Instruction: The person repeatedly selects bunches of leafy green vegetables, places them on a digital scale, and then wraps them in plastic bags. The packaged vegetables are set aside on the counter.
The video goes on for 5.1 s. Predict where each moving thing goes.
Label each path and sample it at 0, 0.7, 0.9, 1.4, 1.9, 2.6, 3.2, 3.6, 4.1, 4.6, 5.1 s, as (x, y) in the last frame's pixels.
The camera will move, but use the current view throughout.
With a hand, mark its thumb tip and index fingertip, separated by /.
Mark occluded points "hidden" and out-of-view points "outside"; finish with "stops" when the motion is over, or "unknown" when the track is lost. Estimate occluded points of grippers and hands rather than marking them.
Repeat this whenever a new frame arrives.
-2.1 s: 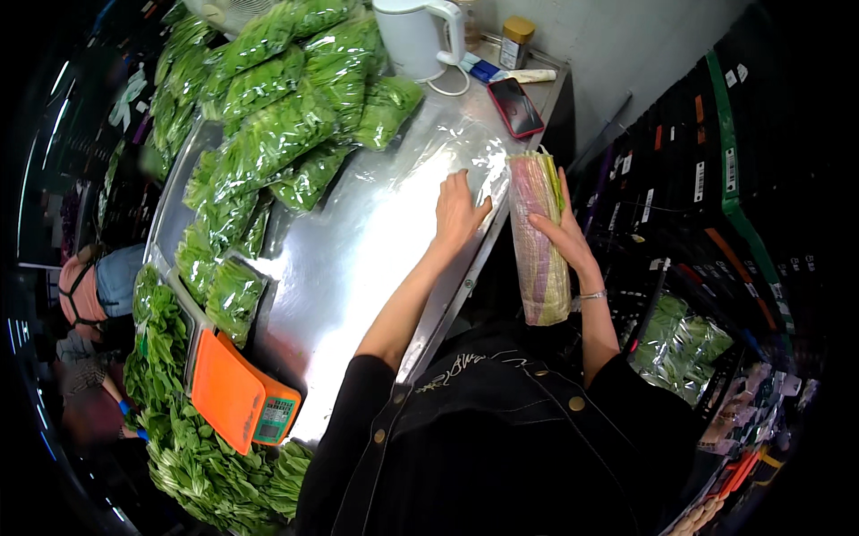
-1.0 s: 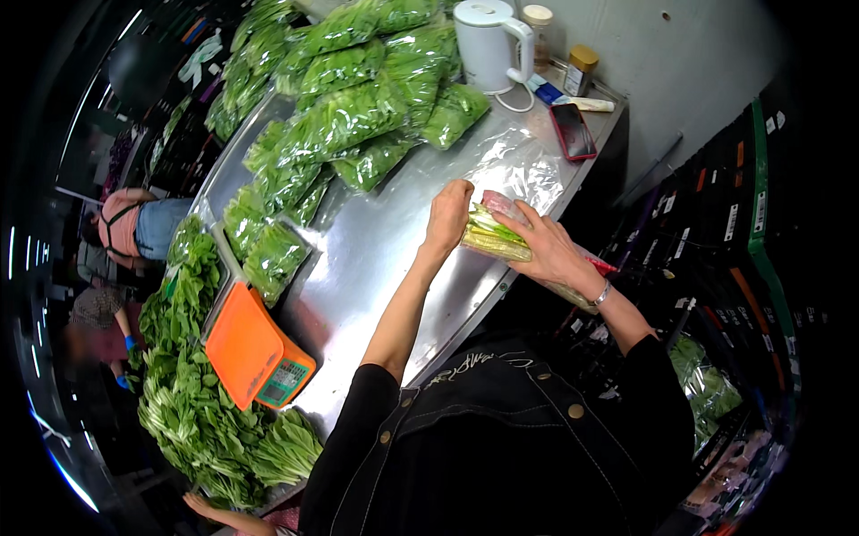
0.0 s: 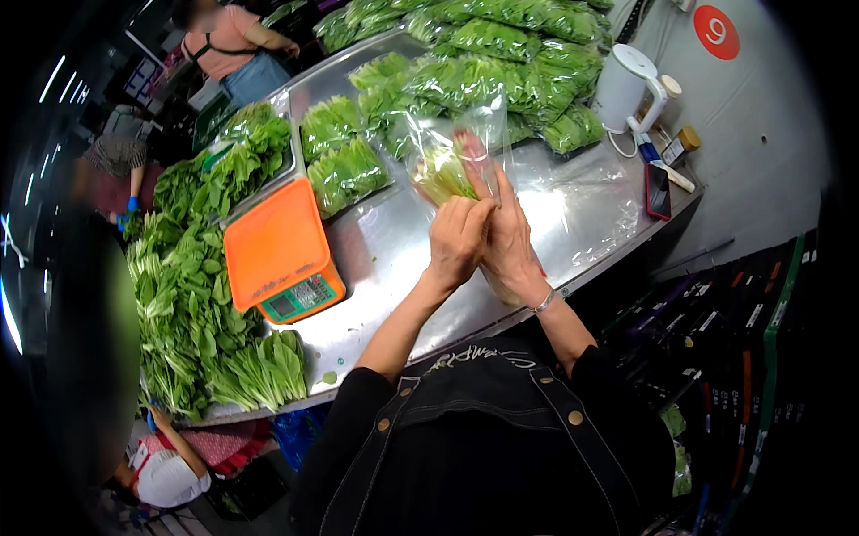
red woven sack wrapper: (490, 228) (476, 265) (458, 257) (455, 253) (446, 234) (440, 248) (441, 252) (442, 250) (448, 245) (455, 225) (469, 229)
bunch of leafy greens: (459, 194) (439, 241) (429, 229) (429, 224) (431, 206) (413, 226) (414, 224) (411, 227) (413, 225) (427, 212) (435, 217)
clear plastic bag: (456, 150) (414, 197) (405, 192) (421, 191) (432, 187) (375, 207) (387, 207) (391, 209) (400, 211) (432, 228) (429, 234)
left hand: (485, 213)/(488, 202) (448, 237)/(448, 228) (448, 242)/(442, 223) (430, 248)/(412, 231) (437, 262)/(443, 250) (443, 250)/(415, 225) (441, 253)/(447, 215) (433, 267)/(447, 225) (458, 230)/(458, 220) (498, 265)/(494, 242) (494, 228)/(493, 214)
right hand: (468, 221)/(470, 178) (456, 259)/(451, 233) (443, 246)/(433, 208) (430, 245)/(422, 196) (426, 221)/(433, 171) (411, 234)/(405, 203) (411, 233)/(401, 203) (411, 229)/(402, 201) (416, 232)/(398, 205) (428, 221)/(415, 185) (435, 231)/(423, 202)

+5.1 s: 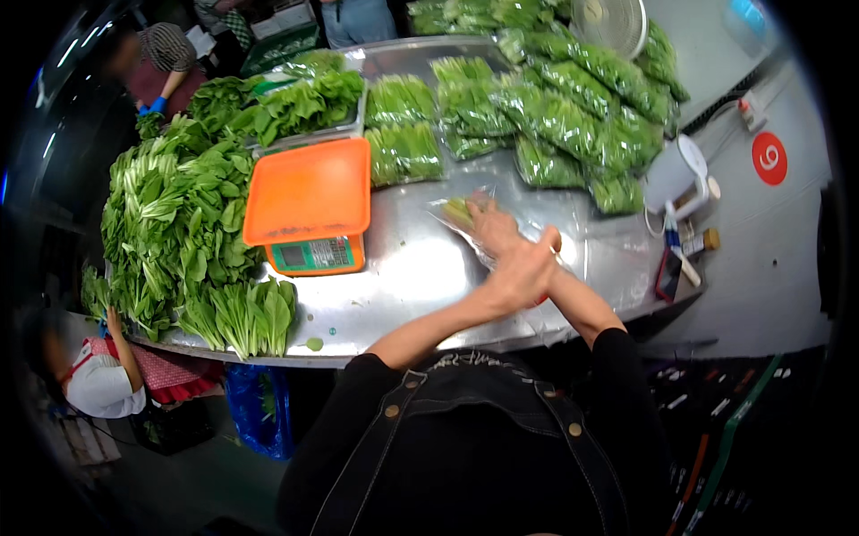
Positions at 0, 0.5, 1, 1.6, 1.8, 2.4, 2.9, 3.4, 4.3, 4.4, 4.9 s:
red woven sack wrapper: (507, 248) (528, 250) (514, 242) (481, 192) (471, 214) (649, 220) (748, 281) (636, 257) stops
bunch of leafy greens: (476, 225) (497, 246) (495, 235) (477, 190) (472, 199) (473, 228) (486, 223) (489, 236) (475, 233) stops
clear plastic bag: (494, 239) (507, 256) (506, 240) (480, 193) (474, 215) (473, 228) (484, 235) (483, 236) (486, 223) stops
left hand: (547, 256)/(551, 243) (557, 226)/(548, 188) (482, 261)/(461, 199) (463, 221)/(460, 187) (471, 239)/(465, 203) (455, 229)/(442, 192) (454, 231)/(450, 215) (440, 221)/(440, 218) (442, 204)/(445, 200) stops
right hand: (471, 238)/(471, 207) (480, 247)/(474, 232) (484, 233)/(485, 214) (492, 213)/(495, 213) (478, 224)/(485, 225) (707, 250)/(720, 237) (750, 301)/(751, 304) (511, 223)/(500, 213) (490, 210)/(489, 209) (481, 211)/(480, 209) (481, 211)/(472, 207)

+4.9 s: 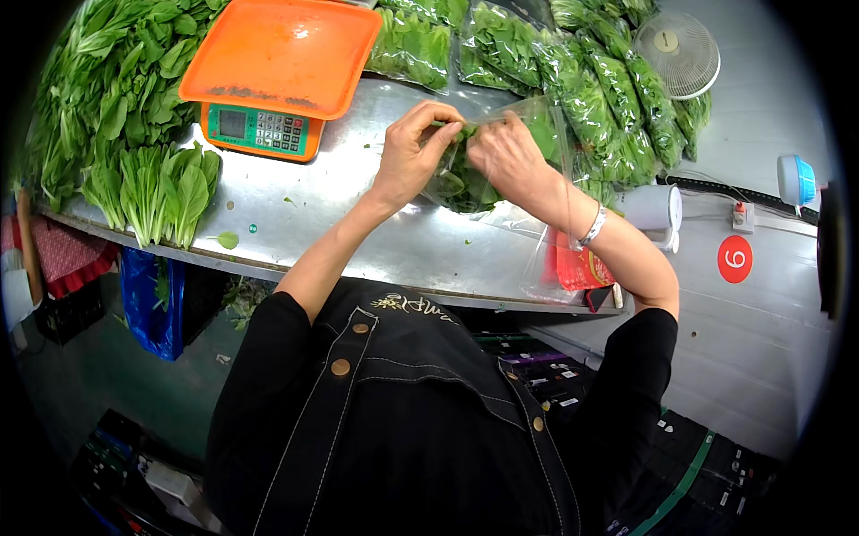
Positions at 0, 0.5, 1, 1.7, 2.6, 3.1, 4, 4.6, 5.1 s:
bunch of leafy greens: (470, 174) (467, 177) (466, 177) (469, 170) (472, 163) (472, 169) (458, 190) (459, 131) (465, 139)
clear plastic bag: (490, 163) (493, 163) (491, 165) (487, 160) (486, 161) (481, 169) (470, 171) (446, 155) (446, 168)
left hand: (456, 127)/(458, 126) (459, 124)/(462, 123) (459, 125)/(461, 124) (457, 121)/(457, 118) (440, 122)/(444, 118) (391, 115)/(397, 116) (406, 104)/(404, 107) (382, 184)/(372, 181) (384, 208)/(383, 216)
right hand: (486, 155)/(478, 146) (474, 155)/(463, 141) (487, 157)/(483, 149) (490, 152)/(478, 129) (533, 200)/(538, 184) (556, 193)/(548, 191) (567, 173)/(556, 173) (477, 215)/(476, 225) (483, 236)/(491, 229)

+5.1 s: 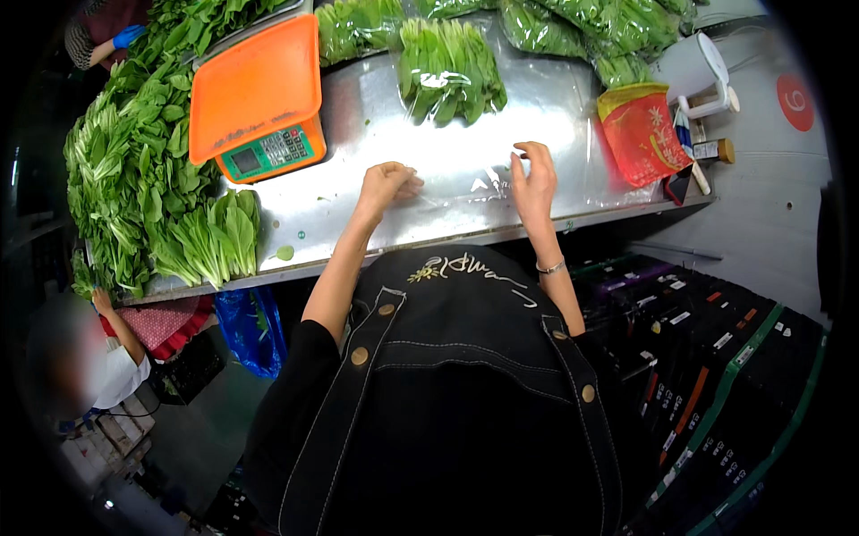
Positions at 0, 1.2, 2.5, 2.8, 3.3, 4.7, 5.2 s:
bunch of leafy greens: (450, 72) (450, 72) (457, 80) (468, 121) (470, 135) (466, 127) (500, 42)
clear plastic bag: (452, 107) (457, 109) (453, 107) (462, 128) (466, 137) (466, 127) (500, 43)
left hand: (411, 169)/(414, 177) (413, 189)/(412, 192) (411, 149)/(418, 142) (414, 136)/(421, 136) (407, 150)/(415, 155) (404, 106)/(386, 95) (361, 46)/(335, 53)
right hand: (516, 157)/(521, 147) (420, 206)/(429, 200) (514, 149)/(512, 142) (531, 150)/(529, 150) (522, 111)/(510, 108) (507, 106)/(531, 92) (517, 44)/(519, 29)

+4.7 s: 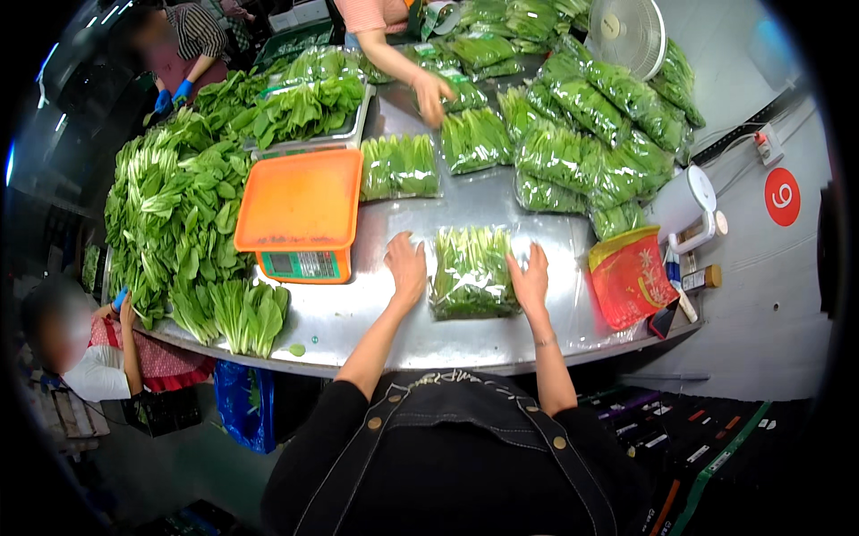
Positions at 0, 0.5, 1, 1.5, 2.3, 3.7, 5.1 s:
bunch of leafy greens: (472, 272) (509, 201) (562, 154) (562, 154) (562, 154) hidden hidden
clear plastic bag: (472, 272) (509, 201) (562, 154) (562, 154) (562, 154) hidden hidden
bagged leafy greens: (399, 166) (403, 160) (421, 117) (421, 117) (421, 117) (421, 117) hidden
bagged leafy greens: (616, 220) (616, 220) (616, 220) (616, 220) (621, 192) (595, 203) (551, 168)
bagged leafy greens: (550, 193) (550, 193) (550, 193) (544, 198) (557, 217) (557, 217) (477, 154)
left hand: (422, 247)/(408, 234) (395, 183)/(372, 184) (435, 176)/(430, 186) (523, 186)/(522, 189) (481, 207)/(473, 215) (427, 262)/(424, 259) (434, 155)/(441, 157)
right hand: (509, 258)/(533, 245) (520, 208)/(524, 192) (643, 176)/(663, 193) (620, 177)/(636, 174) (637, 188)/(652, 198) (607, 190)/(613, 197) (625, 268)/(635, 258)

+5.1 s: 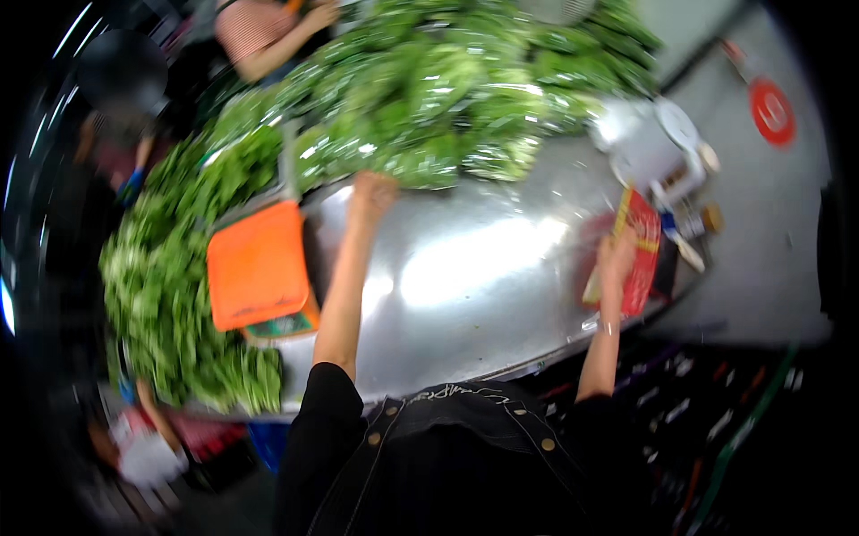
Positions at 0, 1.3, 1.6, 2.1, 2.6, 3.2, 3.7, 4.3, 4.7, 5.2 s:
red woven sack wrapper: (628, 255) (434, 285) stops
bunch of leafy greens: hidden (197, 392) (191, 392) (202, 389) (199, 387) (163, 412) (303, 389) (235, 278) stops
left hand: (368, 176)/(379, 173) (224, 366)/(204, 379) (222, 374)/(203, 370) (225, 363)/(210, 375) (210, 366)/(217, 371) (210, 400)/(196, 386) (338, 378)/(334, 352) (259, 264)/(261, 257) (268, 263)/(224, 259) (264, 258)/(225, 259)
right hand: (610, 238)/(620, 225) (235, 395)/(237, 369) (227, 403)/(228, 374) (243, 383)/(247, 370) (222, 371)/(232, 375) (212, 402)/(208, 386) (352, 375)/(343, 347) (268, 265)/(297, 251) (281, 279)/(300, 249) (297, 257)/(303, 246)

